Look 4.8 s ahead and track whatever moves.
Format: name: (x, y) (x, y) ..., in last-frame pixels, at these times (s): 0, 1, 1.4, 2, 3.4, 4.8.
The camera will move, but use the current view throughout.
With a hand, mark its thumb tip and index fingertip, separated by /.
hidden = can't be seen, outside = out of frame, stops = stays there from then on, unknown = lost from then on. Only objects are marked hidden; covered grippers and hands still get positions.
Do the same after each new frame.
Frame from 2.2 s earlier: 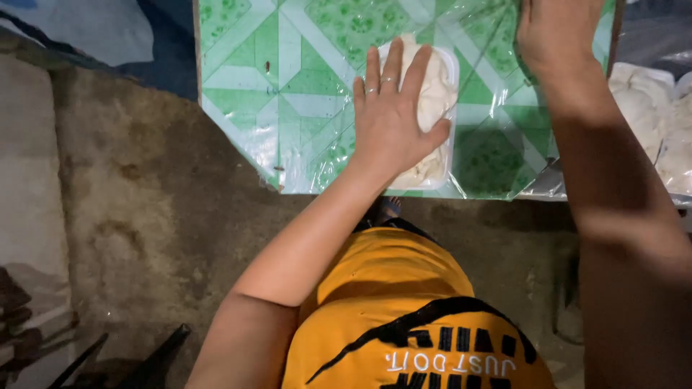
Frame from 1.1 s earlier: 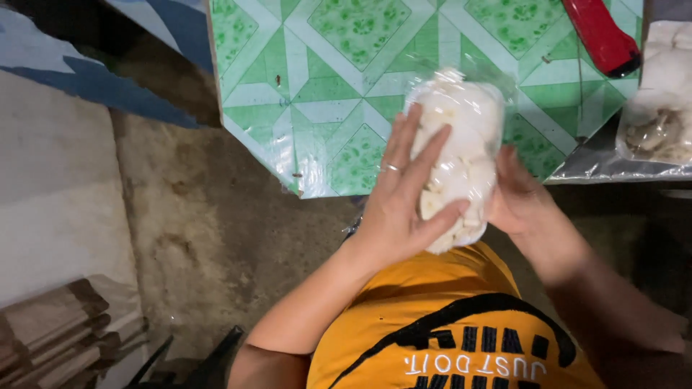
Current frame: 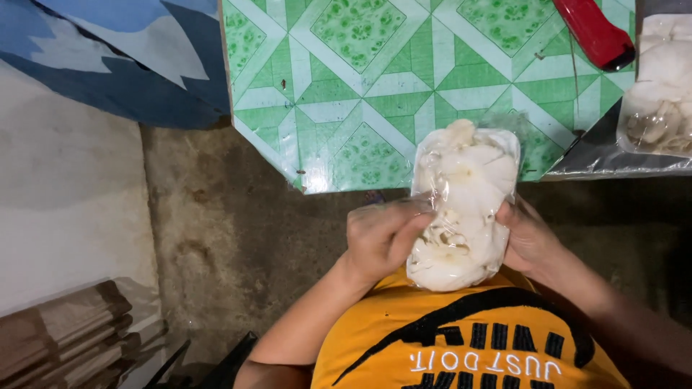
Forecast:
white foam tray of mushrooms in cling film: (463, 207) (471, 212) (486, 218) (488, 217) (481, 220) (464, 226)
left hand: (434, 219)/(431, 218) (348, 195)/(371, 199) (350, 180)/(408, 193) (413, 240)/(427, 260) (345, 206)/(352, 211) (339, 174)/(353, 173)
right hand: (500, 200)/(452, 167) (516, 209)/(459, 177) (522, 217)/(469, 182) (528, 230)/(478, 191) (510, 240)/(477, 195) (479, 251)/(463, 197)

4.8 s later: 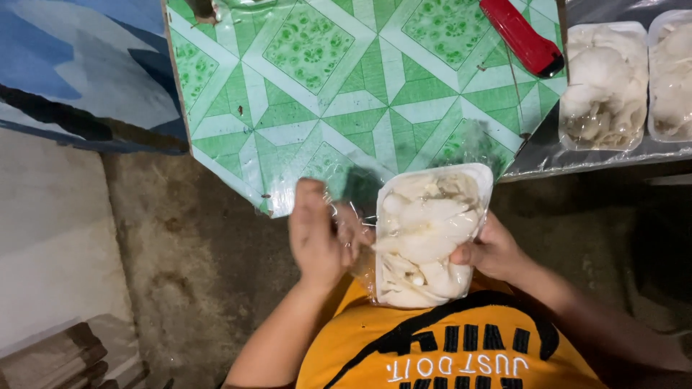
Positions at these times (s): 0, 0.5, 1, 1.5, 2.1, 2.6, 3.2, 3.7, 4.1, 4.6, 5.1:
white foam tray of mushrooms in cling film: (429, 236) (425, 230) (440, 222) (509, 132) (460, 147) (438, 168) (386, 137) (357, 128) (355, 133) stops
left hand: (304, 196)/(318, 193) (339, 233)/(348, 235) (391, 235)/(386, 231) (473, 112)/(455, 106) (323, 103)/(335, 115) (409, 137)/(420, 133) (401, 117)/(375, 93) (378, 117)/(405, 87) (377, 95)/(389, 101) (414, 125)/(391, 93) (407, 113)/(393, 93)
right hand: (445, 259)/(426, 208) (454, 235)/(422, 202) (476, 231)/(444, 197) (528, 149)/(494, 129) (493, 164)/(454, 123) (447, 173)/(450, 131) (425, 160)/(403, 145) (432, 146)/(453, 91) (462, 234)/(448, 232) (467, 55)/(481, 80) (449, 125)/(480, 149)

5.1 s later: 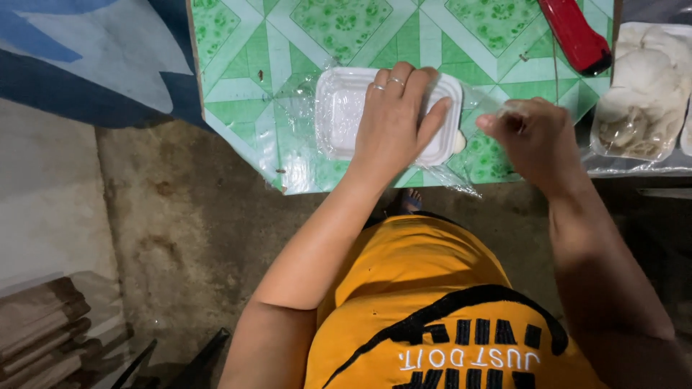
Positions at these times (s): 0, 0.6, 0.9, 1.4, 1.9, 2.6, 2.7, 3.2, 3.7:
left hand: (445, 100)/(432, 75) (439, 98)/(438, 88) (440, 96)/(433, 76) (427, 129)/(435, 137) (433, 130)/(433, 136) (441, 116)/(429, 121) (440, 112)/(429, 113) (432, 92)/(431, 92) (424, 96)/(433, 94)
right hand: (482, 117)/(511, 146) (466, 131)/(483, 70) (528, 126)/(493, 113) (506, 131)/(470, 131) (466, 220)/(493, 167) (543, 112)/(531, 119) (535, 106)/(531, 123) (491, 102)/(500, 108) (509, 96)/(506, 106)

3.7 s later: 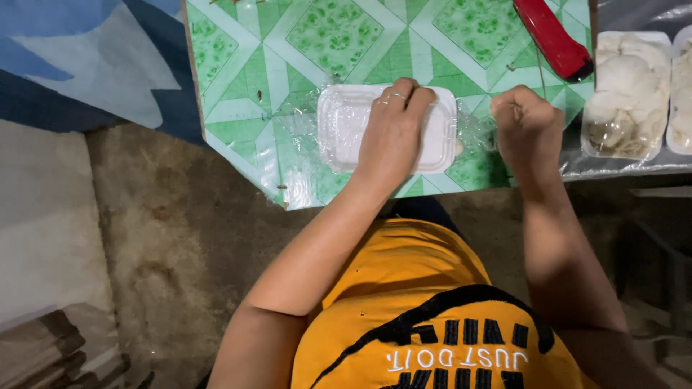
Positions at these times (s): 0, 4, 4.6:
left hand: (421, 107)/(429, 104) (220, 103)/(229, 94) (306, 117)/(296, 96)

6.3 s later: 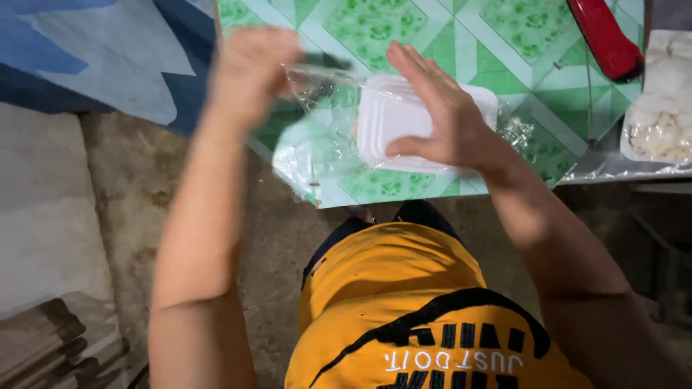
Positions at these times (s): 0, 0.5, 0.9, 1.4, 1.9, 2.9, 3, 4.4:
left hand: (316, 57)/(299, 88) (340, 150)/(329, 94) (260, 165)/(242, 153) (273, 169)/(286, 165) (244, 96)/(263, 108) (244, 96)/(266, 112) (246, 99)/(265, 110) (414, 90)/(425, 94)
right hand: (383, 158)/(399, 54) (396, 119)/(371, 82) (388, 199)/(351, 122) (393, 195)/(354, 119) (417, 151)/(424, 157) (408, 102)/(425, 116) (407, 103)/(426, 113) (447, 108)/(456, 114)

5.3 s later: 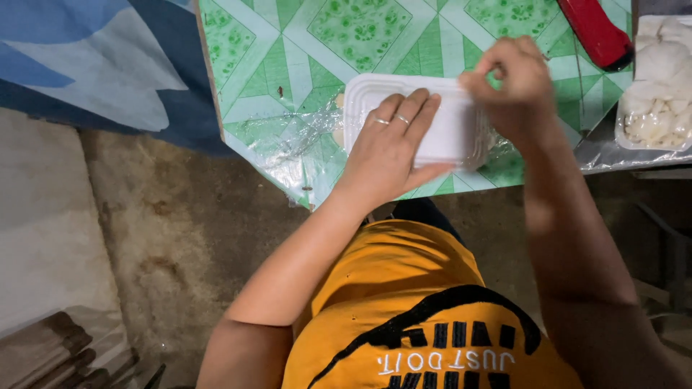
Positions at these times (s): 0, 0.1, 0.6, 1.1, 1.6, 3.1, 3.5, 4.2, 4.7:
white foam tray of mushrooms in cling film: (415, 121) (415, 117) (415, 114) (417, 113) (498, 142) (476, 161) (485, 165) (501, 171) (474, 170)
left hand: (449, 160)/(435, 95) (449, 175)/(437, 93) (441, 152)/(455, 89) (424, 145)/(463, 97) (477, 108)/(454, 77) (485, 78)/(481, 73) (511, 30)/(488, 42) outside outside/(513, 22)
right hand: (469, 76)/(487, 77) (503, 69)/(510, 79) (529, 126)/(527, 117) (535, 122)/(535, 105) (543, 107)/(536, 51) (477, 149)/(479, 73) (485, 152)/(488, 60) (512, 161)/(516, 61) (473, 156)/(473, 81)

